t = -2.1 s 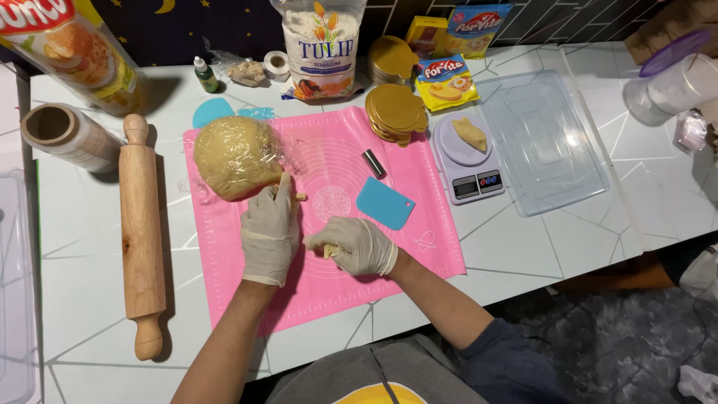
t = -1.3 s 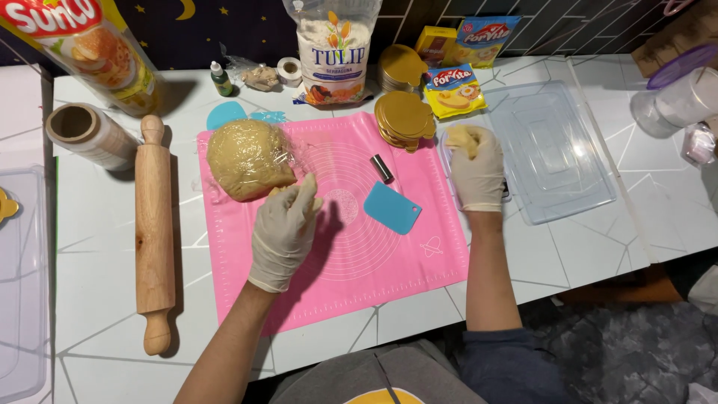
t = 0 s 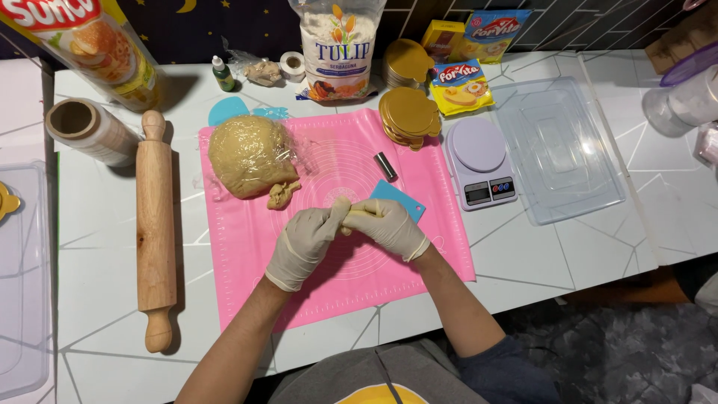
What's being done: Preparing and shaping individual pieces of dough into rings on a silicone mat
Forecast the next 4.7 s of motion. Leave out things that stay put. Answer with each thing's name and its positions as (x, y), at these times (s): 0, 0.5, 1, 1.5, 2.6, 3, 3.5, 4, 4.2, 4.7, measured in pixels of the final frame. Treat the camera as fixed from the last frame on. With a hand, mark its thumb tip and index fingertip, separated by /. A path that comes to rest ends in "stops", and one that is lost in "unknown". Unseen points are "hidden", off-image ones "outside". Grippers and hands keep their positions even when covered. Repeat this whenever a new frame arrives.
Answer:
small dough portion: (355, 217) (390, 242) (489, 132) (488, 138) stops
lumpy dough scrap: (282, 194) (282, 194) (280, 188) (288, 180) (278, 194) (274, 200) (274, 200) (278, 198) (280, 197) (284, 195)
left hand: (335, 219)/(343, 205) (336, 211)/(344, 210) (302, 192)/(312, 183) (298, 191)/(290, 186) (305, 187)/(292, 175) (334, 215)/(311, 174) (340, 213)/(331, 194) (297, 193)/(287, 196) (291, 193)/(277, 198) (306, 188)/(294, 185)
right hand: (339, 220)/(342, 222) (383, 257)/(379, 250) (479, 133)/(489, 119) (352, 234)/(348, 237) (332, 224)/(328, 220) (327, 218)/(327, 194) (330, 220)/(333, 207) (414, 153)/(418, 141) (472, 138)/(480, 124) (441, 163)/(441, 140)

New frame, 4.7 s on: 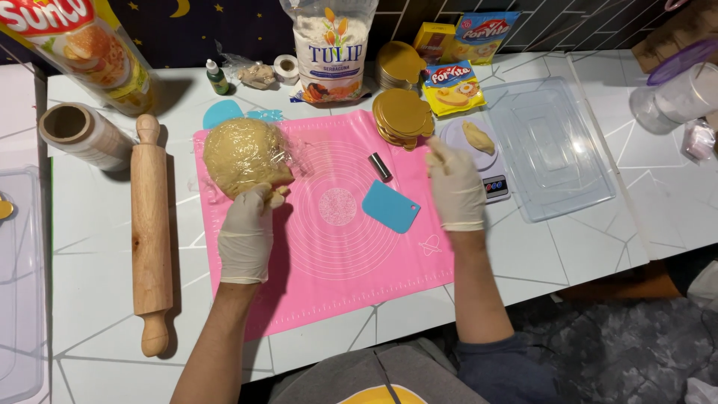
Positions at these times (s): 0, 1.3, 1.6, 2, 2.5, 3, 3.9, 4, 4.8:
left hand: (300, 190)/(288, 187) (279, 198)/(261, 200) (284, 202)/(264, 203) (275, 202)/(265, 205) (276, 199)/(260, 203) (249, 160)/(229, 160) (229, 190)/(239, 176) (236, 185)/(236, 178) (234, 208)/(229, 209)
right hand: (433, 162)/(433, 139) (452, 144)/(454, 137) (326, 246)/(314, 230) (321, 244)/(314, 235) (318, 243)/(313, 236) (317, 241)/(312, 235) (276, 171)/(267, 145) (266, 179)/(265, 151) (276, 194)/(270, 171)

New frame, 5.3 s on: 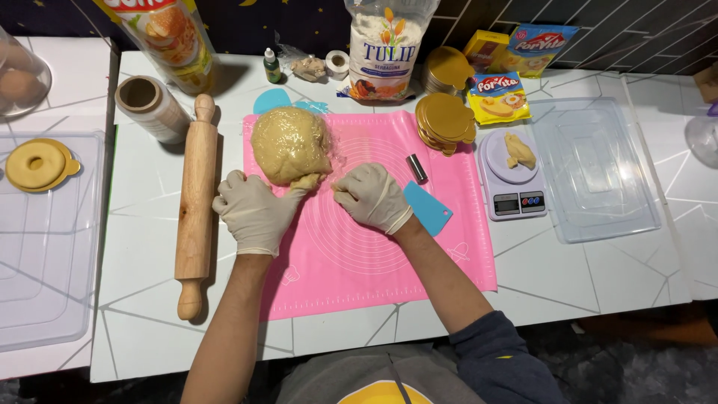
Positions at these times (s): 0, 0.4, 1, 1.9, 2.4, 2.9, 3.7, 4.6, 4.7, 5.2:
blue dough scraper: (427, 208) (427, 208) (427, 208) (430, 207) (476, 192) stops
small dough portion: (519, 151) (519, 151) (519, 151) (519, 151) (520, 149) (531, 144) (354, 187) (364, 200) (361, 198) (365, 187)
left hand: (306, 188)/(266, 197) (311, 179)/(264, 155) (329, 183)/(295, 178) (284, 170)/(278, 163) (315, 184)/(324, 176) (321, 191)/(329, 181) (342, 190)/(362, 178) (378, 213)/(374, 205) (365, 203)/(369, 206) (357, 195)/(343, 163)
right hand: (333, 192)/(341, 191) (379, 157)/(380, 147) (333, 163)/(340, 159) (422, 207)/(437, 206) (500, 157)/(535, 142) (523, 135)/(533, 133) (355, 207)/(360, 176) (360, 209)/(362, 183) (356, 211)/(362, 187) (368, 202)/(374, 187)

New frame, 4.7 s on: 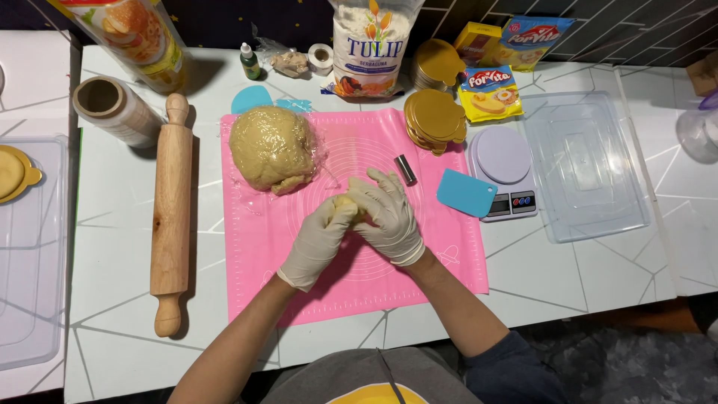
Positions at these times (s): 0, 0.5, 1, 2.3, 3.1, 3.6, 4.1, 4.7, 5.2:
wooden rolling pin: (172, 211) (172, 211) (172, 211) (294, 202) (336, 225) (334, 232) (335, 244) (333, 208) (332, 202)
small dough portion: (347, 206) (351, 195) (359, 210) (359, 240) (361, 232) stops
left hand: (352, 209)/(356, 211) (343, 202)/(328, 167) (354, 216)/(354, 194) (284, 257)/(245, 210) (335, 235)/(327, 206) (334, 232)/(321, 215) (338, 249)/(323, 230) (335, 181)/(317, 142) (332, 179)/(316, 139)
right hand: (342, 218)/(348, 192) (355, 208)/(361, 191) (368, 220)/(371, 199) (343, 250)/(345, 220) (377, 195)/(377, 194) (373, 204)/(382, 210) (380, 227)/(384, 225) (376, 163)/(386, 156) (375, 164)/(384, 170)

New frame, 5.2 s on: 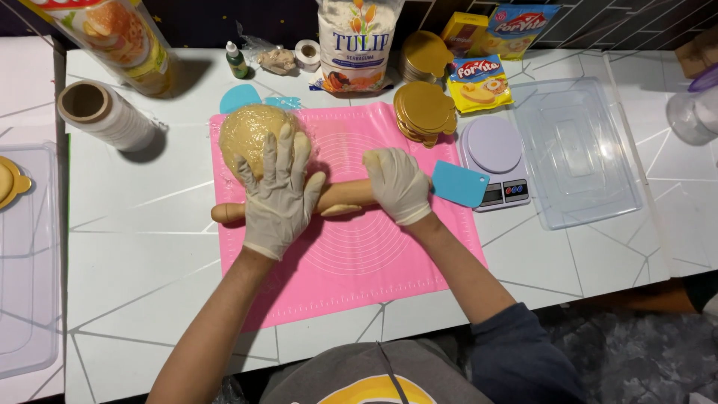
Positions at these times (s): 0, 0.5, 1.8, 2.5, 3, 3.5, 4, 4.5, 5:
wooden rolling pin: (323, 199) (323, 195) (321, 202) (326, 223) (326, 226) (332, 245) (330, 288) (344, 240) (339, 231)
small dough portion: (341, 209) (341, 209) (341, 209) (341, 209) (349, 211) (347, 213) (368, 211) stops
left hand: (322, 175)/(304, 136) (321, 167)/(303, 129) (380, 259)/(350, 217) (342, 227)/(313, 195) (355, 204)/(344, 204) (357, 185)/(351, 185) (382, 192)/(378, 194) (345, 247)/(329, 218) (329, 255)/(312, 206)
right hand: (365, 159)/(374, 164) (361, 155)/(372, 161) (359, 182)/(372, 184) (361, 225)/(360, 195) (361, 233)/(370, 194) (360, 257)/(367, 222) (371, 279)/(357, 249) (383, 253)/(386, 208) (386, 209)/(391, 191)

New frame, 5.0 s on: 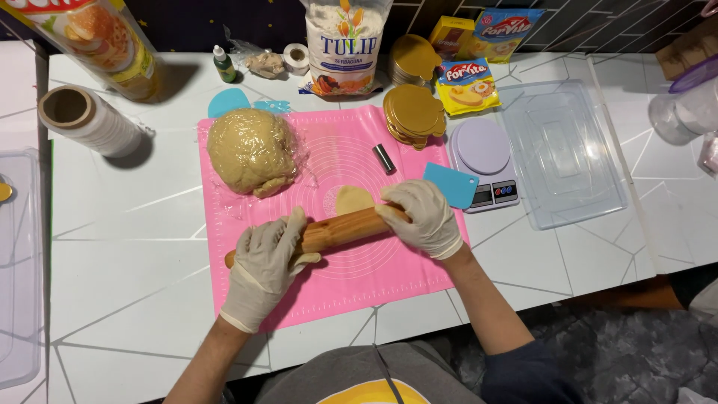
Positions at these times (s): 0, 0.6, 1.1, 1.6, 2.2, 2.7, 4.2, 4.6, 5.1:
wooden rolling pin: (329, 233) (326, 212) (325, 196) (325, 213) (325, 204) (326, 209) (320, 212) (319, 209) (321, 227)
left hand: (318, 258)/(301, 209) (296, 216)/(294, 196) (298, 189)/(293, 175) (313, 238)/(301, 208) (312, 223)/(300, 191) (292, 212)/(297, 182) (282, 199)/(278, 201) (290, 196)/(290, 188) (296, 231)/(294, 209)
right hand: (375, 211)/(380, 193) (381, 206)/(388, 180) (377, 171)/(378, 171) (387, 212)/(385, 202) (386, 181)/(385, 161) (386, 202)/(387, 178) (387, 191)/(385, 177) (377, 183)/(390, 186) (381, 211)/(389, 198)

